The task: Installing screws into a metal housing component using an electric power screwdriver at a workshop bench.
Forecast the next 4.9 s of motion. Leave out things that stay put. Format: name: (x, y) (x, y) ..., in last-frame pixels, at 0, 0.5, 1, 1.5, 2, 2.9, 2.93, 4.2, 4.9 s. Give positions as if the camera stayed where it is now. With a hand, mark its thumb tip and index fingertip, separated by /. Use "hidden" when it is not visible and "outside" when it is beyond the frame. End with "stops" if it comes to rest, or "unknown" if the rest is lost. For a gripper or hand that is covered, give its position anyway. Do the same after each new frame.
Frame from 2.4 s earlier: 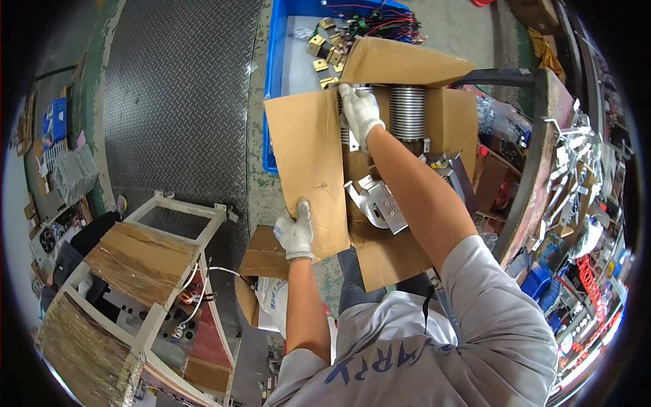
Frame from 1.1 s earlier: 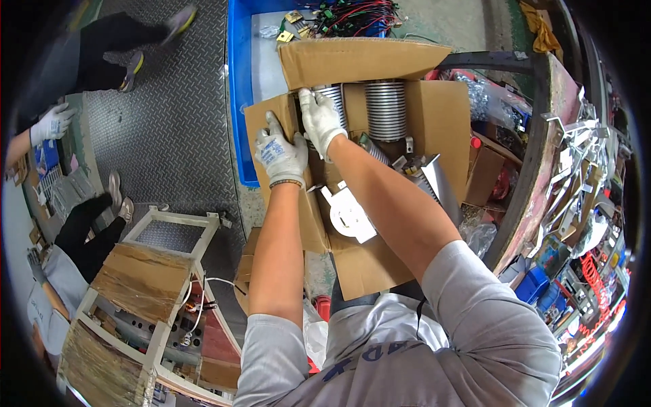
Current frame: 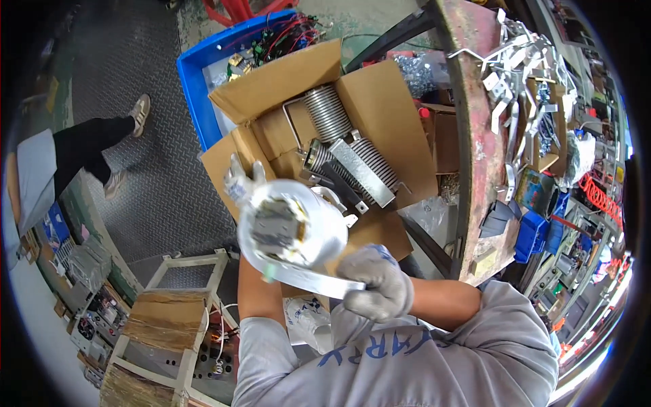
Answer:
ribbed cylindrical metal housing: (291, 226) (435, 328) (491, 339) (494, 281) (477, 283) (501, 282) stops
large cardboard box with flaps: (320, 158) (327, 177) stops
left hand: (253, 166)/(233, 159) (383, 289)/(401, 285) (475, 316)/(490, 315) (481, 334)/(474, 336) (502, 308)/(500, 313) (531, 324)/(503, 333) (541, 337)/(521, 336) (373, 334)/(366, 334) (325, 304)/(318, 305)
right hand: (344, 299)/(356, 296) (493, 379)/(489, 373) (520, 355)/(514, 357) (531, 271)/(520, 279) (481, 267)/(458, 272) (504, 267)/(492, 269) (515, 276)/(506, 273) (519, 313)/(518, 311) (418, 321)/(415, 312)

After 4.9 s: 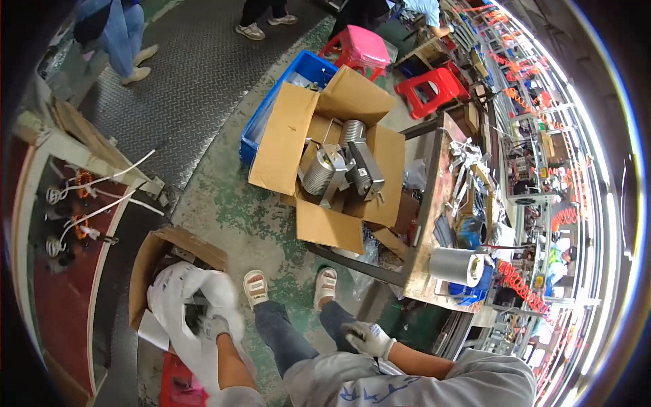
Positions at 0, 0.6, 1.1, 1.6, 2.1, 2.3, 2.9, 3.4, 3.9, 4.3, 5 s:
U-shaped metal bracket: hidden hidden hidden hidden hidden hidden (189, 372) (222, 381) (240, 373) (273, 337) (289, 338)
second U-shaped metal bracket: hidden hidden hidden hidden hidden hidden (179, 338) (230, 342) (222, 315) (245, 306) (255, 307)
white plastic sack: (193, 310) (197, 310) (183, 327) (210, 367) (197, 351) (196, 342) (194, 347) (194, 347) (194, 347) (194, 347) (203, 320)
left hand: (208, 316)/(199, 314) (235, 309)/(234, 308) (166, 328)/(168, 323) (165, 346)/(165, 327) (169, 346)/(177, 344) (188, 357)/(178, 355) (172, 384)/(173, 375) (175, 406)/(181, 403) (200, 404)/(210, 406) (231, 380)/(222, 373) (202, 338)/(200, 341)
right hand: (347, 336)/(344, 325) (326, 332)/(324, 328) (330, 330)/(325, 323) (350, 318)/(345, 308) (364, 309)/(360, 300) (356, 313)/(350, 304) (268, 360)/(256, 337) (240, 359)/(231, 331) (262, 352)/(244, 327) (288, 325)/(271, 305) (295, 323)/(276, 305)

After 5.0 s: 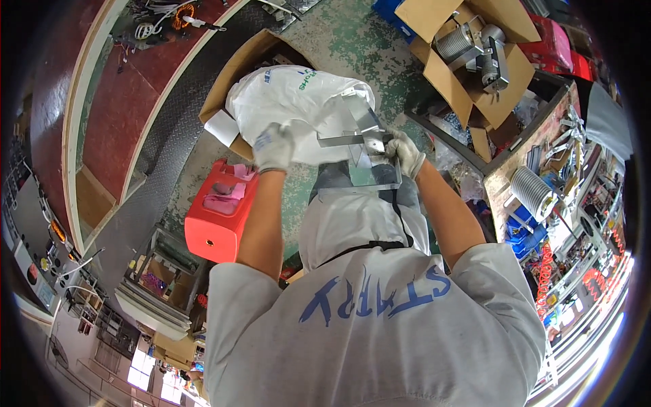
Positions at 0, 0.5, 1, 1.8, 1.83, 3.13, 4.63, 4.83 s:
U-shaped metal bracket: (371, 163) (302, 148) (395, 166) (547, 251) (546, 245) (526, 175) stops
white plastic sack: (297, 110) (281, 119) (282, 121) (324, 113) (324, 113) (324, 113) hidden hidden
gray-blue bin of brass screws: hidden hidden hidden (544, 243) (544, 243) (544, 243) (524, 220) (523, 220)
left hand: (287, 128)/(281, 131) (234, 173)/(232, 179) (236, 139)/(206, 121) (531, 267)/(538, 265) (531, 260)/(538, 259) (533, 205)/(538, 183) (550, 204)/(552, 159) (550, 209)/(553, 168)
right hand: (387, 148)/(375, 127) (289, 123)/(297, 125) (409, 143)/(399, 124) (569, 271)/(580, 260) (568, 263)/(578, 250) (545, 191)/(547, 181) (524, 228)/(526, 222) (524, 227)/(524, 222)

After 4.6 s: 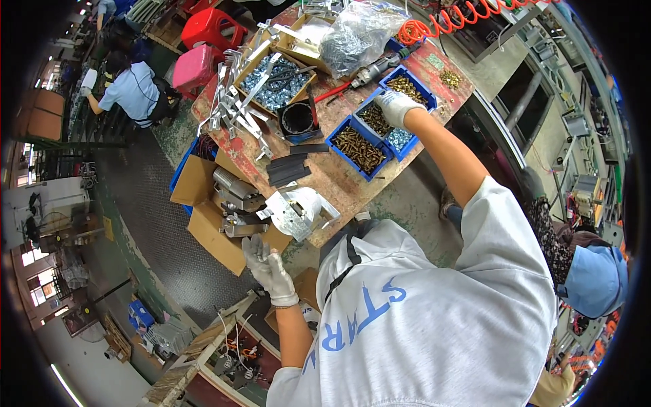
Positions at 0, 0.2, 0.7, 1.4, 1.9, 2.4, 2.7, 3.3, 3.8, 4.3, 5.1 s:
gray-blue bin of brass screws: (376, 117) (377, 118) (382, 113) (272, 172) (208, 194) (372, 174) (433, 176) (425, 180) (426, 149) (444, 67) (413, 66)
left hand: (272, 250)/(246, 238) (274, 254)/(249, 240) (275, 252)/(254, 240) (253, 220)/(252, 192) (214, 212)/(216, 185) (320, 186)/(316, 152) (303, 208)/(308, 182) (309, 224)/(313, 197) (293, 218)/(294, 194) (332, 204)/(322, 182) (326, 205)/(313, 185)
right hand: (389, 110)/(382, 105) (388, 110)/(383, 107) (370, 140)/(378, 128) (323, 216)/(315, 212) (286, 219)/(269, 191) (372, 188)/(380, 170) (429, 188)/(431, 178) (425, 192)/(422, 185) (428, 162)/(429, 151) (457, 69)/(456, 61) (426, 81)/(419, 76)

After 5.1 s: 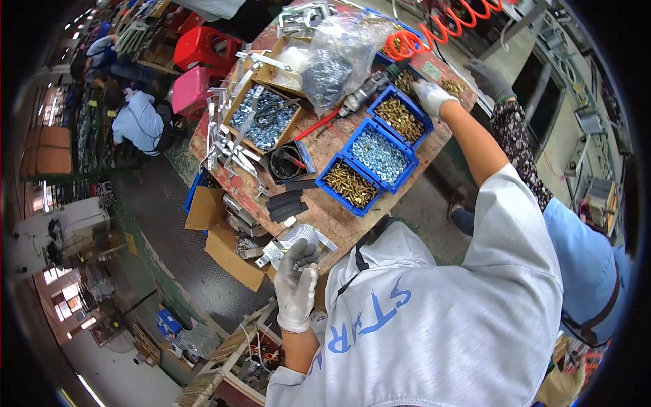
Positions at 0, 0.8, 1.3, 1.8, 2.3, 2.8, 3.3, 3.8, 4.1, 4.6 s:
U-shaped metal bracket: (278, 254) (278, 254) (278, 254) (278, 254) (278, 254) (278, 254) (278, 254) (289, 264) (277, 267) (275, 275)
power screwdriver with red coiled hose: (366, 92) (366, 92) (366, 92) (370, 91) (369, 84) (412, 181) (367, 245) (411, 188) (343, 317) (261, 379)
left hand: (311, 264)/(301, 242) (319, 248)/(319, 230) (306, 228)/(323, 223) (316, 263)/(316, 252) (315, 262)/(327, 260) (375, 254)/(322, 220) (377, 314)/(346, 265) (274, 286)/(276, 268) (273, 302)/(275, 287) (280, 340)/(275, 330)
right hand: (423, 96)/(416, 90) (399, 89)/(394, 83) (348, 201)/(342, 195) (402, 63)/(407, 61) (405, 40)/(395, 35) (559, 81)/(528, 73) (379, 332)/(292, 256) (450, 158)/(398, 122) (428, 299)/(321, 248) (299, 406)/(272, 362)

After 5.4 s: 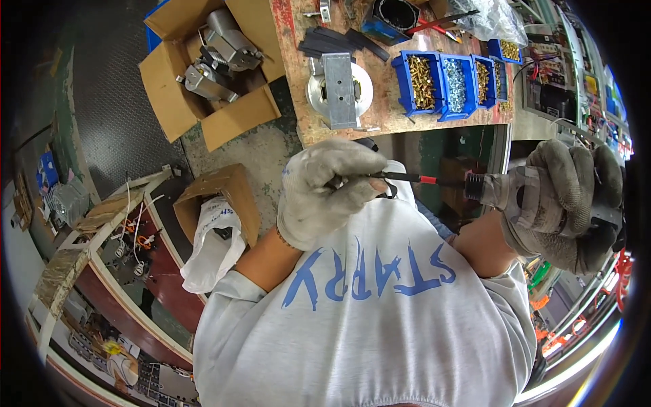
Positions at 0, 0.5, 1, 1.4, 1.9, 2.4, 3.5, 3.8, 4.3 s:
ribbed cylindrical metal housing: (340, 92) (336, 93) (337, 91) (335, 91) (335, 90) (332, 89) (325, 91) (322, 91) (329, 91)
power screwdriver with red coiled hose: (544, 199) (503, 114) (470, 77) (465, 69) (457, 69) (444, 67) (407, 54) (445, 62) (547, 176)
brass screw: (355, 121) (356, 93) (346, 75) (341, 75) (336, 72) (326, 73) (314, 81) (341, 82) (338, 81)
left hand: (381, 193)/(375, 164) (367, 138)/(320, 99) (368, 134)/(334, 91) (370, 138)/(330, 99) (362, 134)/(330, 94) (365, 133)/(334, 93) (371, 136)/(341, 93) (365, 130)/(330, 91) (318, 148)/(323, 142)
right hand: (602, 245)/(610, 197) (585, 168)/(556, 76) (560, 100)/(505, 22) (554, 91)/(496, 13) (545, 89)/(478, 7) (543, 89)/(471, 5) (471, 37)/outside (575, 104)/outside (612, 227)/(619, 164)

